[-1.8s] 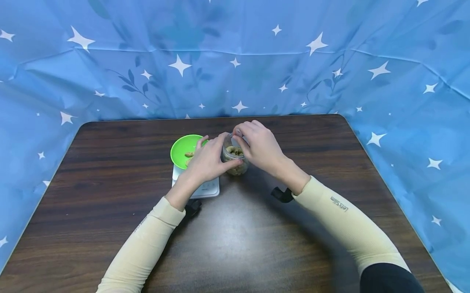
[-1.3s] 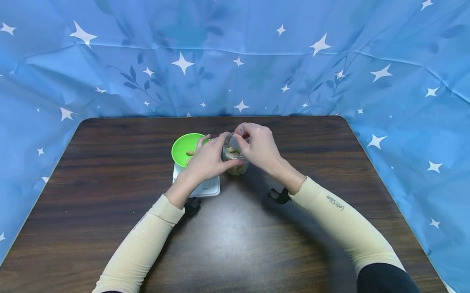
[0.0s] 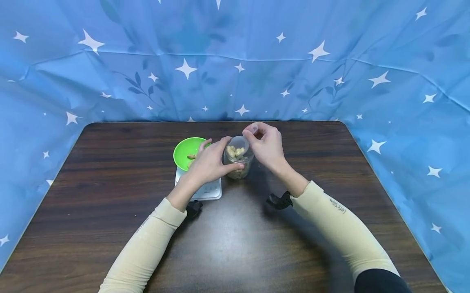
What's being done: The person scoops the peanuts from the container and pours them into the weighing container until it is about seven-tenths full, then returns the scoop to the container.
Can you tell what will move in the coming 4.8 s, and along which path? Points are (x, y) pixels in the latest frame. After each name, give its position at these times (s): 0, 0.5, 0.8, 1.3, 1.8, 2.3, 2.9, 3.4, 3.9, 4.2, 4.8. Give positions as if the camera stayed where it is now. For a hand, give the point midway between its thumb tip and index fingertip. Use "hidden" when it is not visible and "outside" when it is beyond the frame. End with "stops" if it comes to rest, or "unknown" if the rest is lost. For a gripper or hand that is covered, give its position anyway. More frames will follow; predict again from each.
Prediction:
translucent plastic scoop: (239, 146) (244, 143) (246, 141) (245, 142) (246, 144) (249, 140) (252, 134) (253, 127) (236, 131) (221, 134) (233, 130)
left hand: (241, 152) (241, 151) (241, 152) (240, 152) (240, 152) (240, 152) (240, 151) (234, 145) (196, 151) (193, 154) (191, 154)
right hand: (249, 130) (258, 127) (262, 127) (261, 130) (263, 130) (269, 128) (274, 123) (277, 114) (257, 117) (238, 119) (251, 115)

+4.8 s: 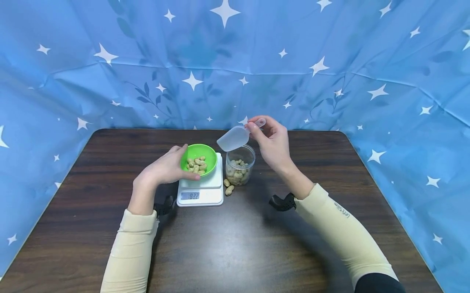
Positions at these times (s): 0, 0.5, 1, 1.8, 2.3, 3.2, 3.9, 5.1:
translucent plastic scoop: (236, 137) (250, 143) (244, 152) (235, 156) (239, 153) (244, 149) (246, 148) (247, 147)
left hand: (195, 159) (219, 151) (238, 156) (242, 159) stops
right hand: (253, 123) (261, 128) (243, 145) (236, 148) (247, 137) (257, 132) (260, 130) (266, 131)

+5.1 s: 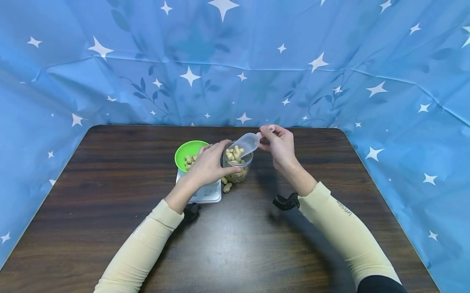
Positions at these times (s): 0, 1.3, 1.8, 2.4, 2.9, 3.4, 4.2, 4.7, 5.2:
translucent plastic scoop: (246, 145) (247, 136) (236, 129) (214, 129) (216, 129) (214, 135) (242, 139) (238, 148) (236, 153)
left hand: (240, 155) (240, 154) (240, 153) (238, 154) (208, 152) (198, 154) (222, 153) (234, 154) (238, 156)
right hand: (265, 128) (269, 123) (258, 115) (234, 113) (236, 115) (228, 118) (253, 121) (238, 139) (236, 141)

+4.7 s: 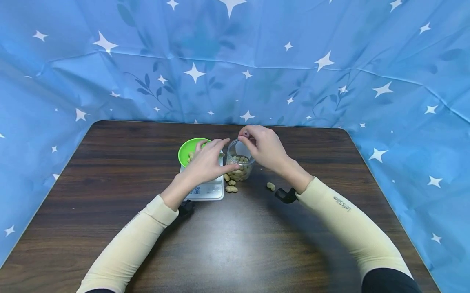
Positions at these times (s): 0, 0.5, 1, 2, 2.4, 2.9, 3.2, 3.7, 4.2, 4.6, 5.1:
translucent plastic scoop: (242, 146) (240, 152) (238, 152) (242, 147) (243, 145) (245, 145) (245, 145) (248, 143) (249, 141) (249, 140) (245, 139)
right hand: (242, 138) (240, 139) (239, 139) (251, 130) (257, 127) (258, 127) (260, 127) (265, 126) (269, 124) (269, 123) (265, 122)

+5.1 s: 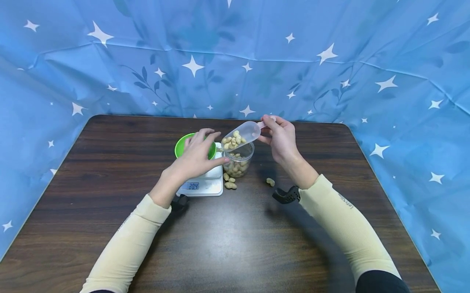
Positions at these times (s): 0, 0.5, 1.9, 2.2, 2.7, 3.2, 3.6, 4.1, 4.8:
translucent plastic scoop: (245, 134) (240, 134) (233, 137) (231, 137) (229, 138) (224, 139) (222, 140) (221, 140) (221, 135)
left hand: (228, 146) (214, 148) (201, 147) stops
right hand: (265, 117) (261, 117) (252, 119) (250, 119) (248, 120) (243, 120) (241, 121) (237, 121) (236, 117)

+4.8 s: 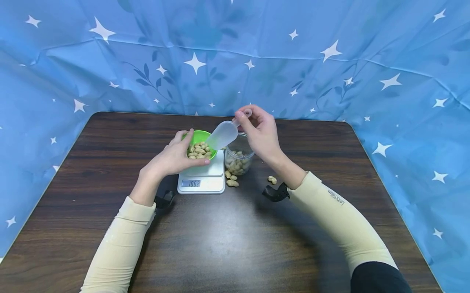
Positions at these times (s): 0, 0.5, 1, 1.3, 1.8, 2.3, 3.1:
translucent plastic scoop: (223, 133) (238, 140) (247, 142) (252, 137) (247, 142) (244, 147) (243, 148)
right hand: (239, 115) (254, 118) (266, 119) (273, 115) (265, 125) (260, 132) (262, 131)

